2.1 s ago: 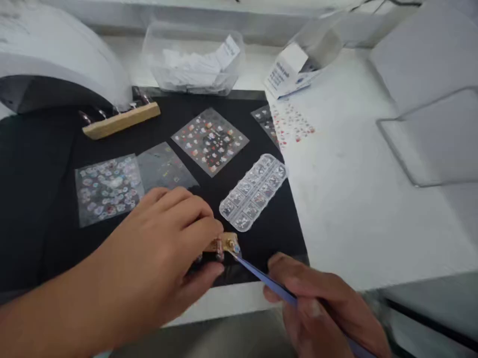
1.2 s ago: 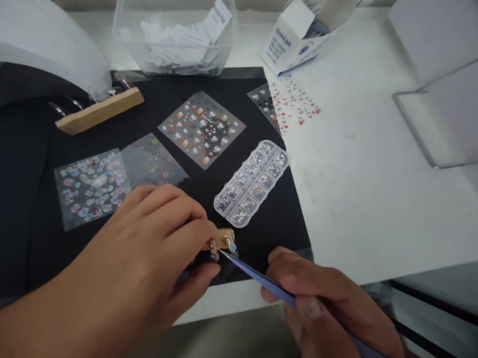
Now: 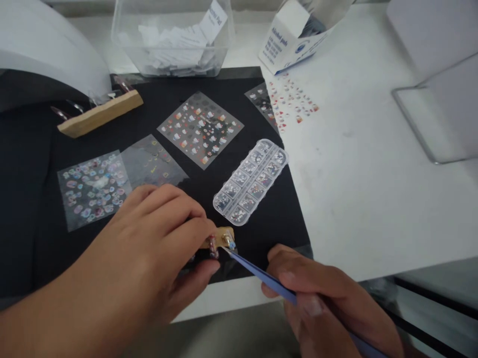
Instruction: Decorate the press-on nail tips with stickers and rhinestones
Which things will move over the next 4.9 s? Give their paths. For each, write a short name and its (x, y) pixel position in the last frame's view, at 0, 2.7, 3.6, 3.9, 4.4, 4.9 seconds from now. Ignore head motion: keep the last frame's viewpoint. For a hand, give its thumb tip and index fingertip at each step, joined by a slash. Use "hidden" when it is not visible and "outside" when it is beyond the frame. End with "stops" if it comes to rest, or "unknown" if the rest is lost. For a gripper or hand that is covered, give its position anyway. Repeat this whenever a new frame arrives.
purple tweezers: (297, 299) (442, 243) hidden hidden hidden hidden
clear sheet of outline stickers: (152, 165) (159, 169) (142, 166) (151, 184) (149, 189) (148, 194)
left hand: (210, 245)/(218, 241) (150, 183)/(148, 158) unknown
right hand: (302, 282)/(282, 280) (396, 235)/(425, 225) unknown

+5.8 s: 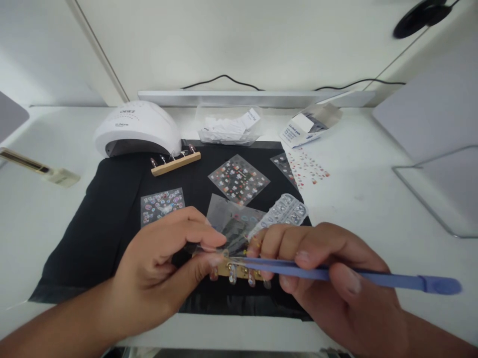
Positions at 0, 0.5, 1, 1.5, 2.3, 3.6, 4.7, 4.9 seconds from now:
purple tweezers: (336, 274) (328, 265) (325, 261) (410, 321) (357, 265) (337, 250) (370, 238) (386, 235)
clear sheet of outline stickers: (230, 231) (230, 229) (230, 229) (205, 208) (206, 199) stops
small gold ring sticker: hidden hidden (228, 254) (252, 280) (278, 284) (270, 269) hidden hidden
left hand: (215, 251)/(227, 250) (213, 251)/(227, 248) (213, 250)/(225, 246) (197, 206)/(194, 198) (263, 292)/(261, 274) (260, 283)/(260, 277) (272, 282)/(273, 284) (269, 284)/(273, 287)
right hand: (343, 273)/(304, 271) (334, 249)/(309, 260) (326, 243)/(304, 257) (383, 284)/(363, 297) (335, 258)/(328, 261) (315, 248)/(309, 253) (353, 234)/(340, 235) (368, 226)/(356, 227)

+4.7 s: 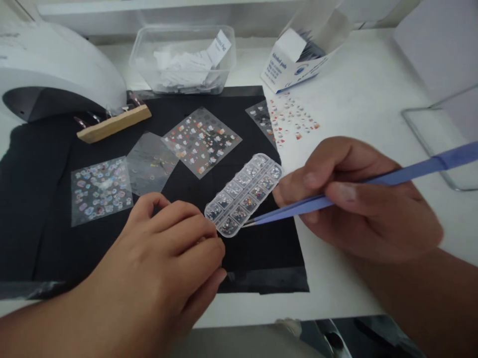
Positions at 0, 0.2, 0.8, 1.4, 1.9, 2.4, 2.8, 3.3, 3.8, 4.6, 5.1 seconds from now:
purple tweezers: (358, 188) (390, 179) (402, 181) (401, 175) (398, 148) (369, 128) hidden hidden hidden hidden hidden
clear sheet of outline stickers: (152, 165) (152, 165) (152, 165) (152, 165) (152, 165) (152, 165) (152, 165) (155, 152) (148, 157) hidden hidden
left hand: (223, 254)/(226, 255) (220, 256)/(225, 259) (224, 267)/(228, 255) (225, 269)/(221, 253) (75, 181)/(91, 165) (165, 178)/(141, 140) (165, 178)/(144, 132) (158, 176)/(151, 137) (154, 174)/(157, 139) (122, 213)/(97, 178) (103, 199)/(77, 167)
right hand: (330, 184)/(311, 188) (359, 167)/(338, 172) (350, 168)/(340, 176) (360, 163)/(336, 170) (399, 131)/(346, 149) (349, 133)/(330, 119) unknown

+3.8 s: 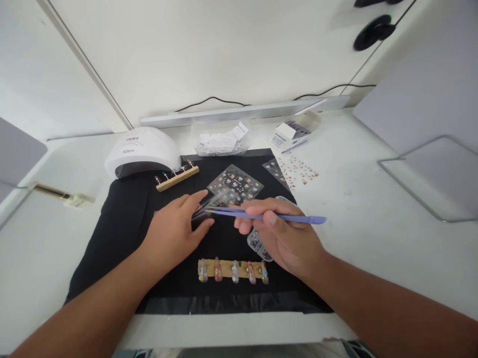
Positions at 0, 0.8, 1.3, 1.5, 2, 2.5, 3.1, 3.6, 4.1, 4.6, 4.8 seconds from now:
purple tweezers: (265, 216) (309, 232) (317, 255) (318, 266) (306, 282) (293, 255) (290, 270) (296, 275) (297, 273) (282, 255) (281, 255)
clear sheet of outline stickers: (209, 207) (233, 234) (223, 224) (221, 229) (212, 230) (210, 226) (219, 239) (218, 250) (220, 246) (224, 254) (224, 256)
left hand: (206, 217)/(207, 193) (221, 244)/(219, 226) (212, 236)/(214, 221) (221, 249)/(220, 224) (219, 246)/(221, 221) (213, 240)/(221, 225) (221, 248)/(213, 248) (217, 257)/(222, 235) (217, 254)/(226, 244) (219, 257)/(225, 259) (219, 259)/(227, 263)
right hand: (267, 215)/(250, 213) (362, 233)/(286, 233) (363, 277)/(280, 256) (364, 297)/(279, 266) (369, 323)/(275, 285) (328, 265)/(274, 265) (351, 319)/(275, 275) (327, 311)/(267, 271) (349, 292)/(270, 277) (338, 248)/(269, 270) (336, 240)/(268, 270)

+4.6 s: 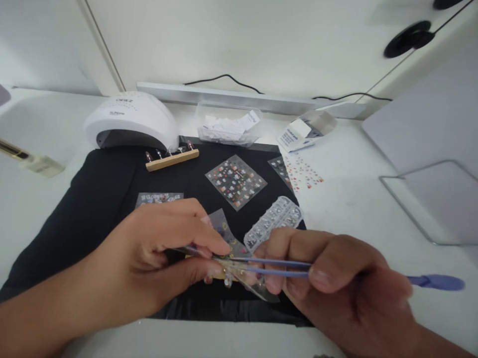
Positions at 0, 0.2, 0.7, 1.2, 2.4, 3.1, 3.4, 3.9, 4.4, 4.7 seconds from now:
purple tweezers: (336, 272) (333, 271) (337, 273) (328, 275) (324, 271) (396, 356) outside outside outside outside
clear sheet of outline stickers: (228, 254) (227, 256) (228, 262) (226, 268) (225, 261) (191, 198) stops
tiny yellow sticker: hidden hidden hidden hidden (226, 286) (278, 294) (271, 303) (265, 295) stops
left hand: (221, 257)/(232, 262) (221, 260)/(235, 267) (225, 271)/(238, 284) (220, 270)/(227, 285) (214, 269)/(227, 263) (194, 211)/(199, 178) (252, 292)/(262, 266) (258, 284)/(259, 274) (259, 289)/(264, 272) (257, 290)/(267, 278)

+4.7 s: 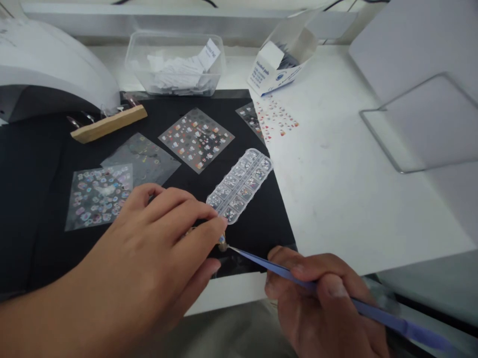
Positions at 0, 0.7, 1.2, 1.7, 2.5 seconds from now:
purple tweezers: (329, 295) (334, 295) (348, 297) (397, 309) (397, 304)
left hand: (213, 245)/(227, 231) (205, 251)/(222, 251) (205, 247)/(224, 249) (203, 240)/(233, 247) (209, 236)/(237, 248)
right hand: (319, 264)/(296, 274) (321, 272)/(299, 275) (348, 270)/(309, 276) (433, 294)/(384, 290) (431, 292)/(395, 291)

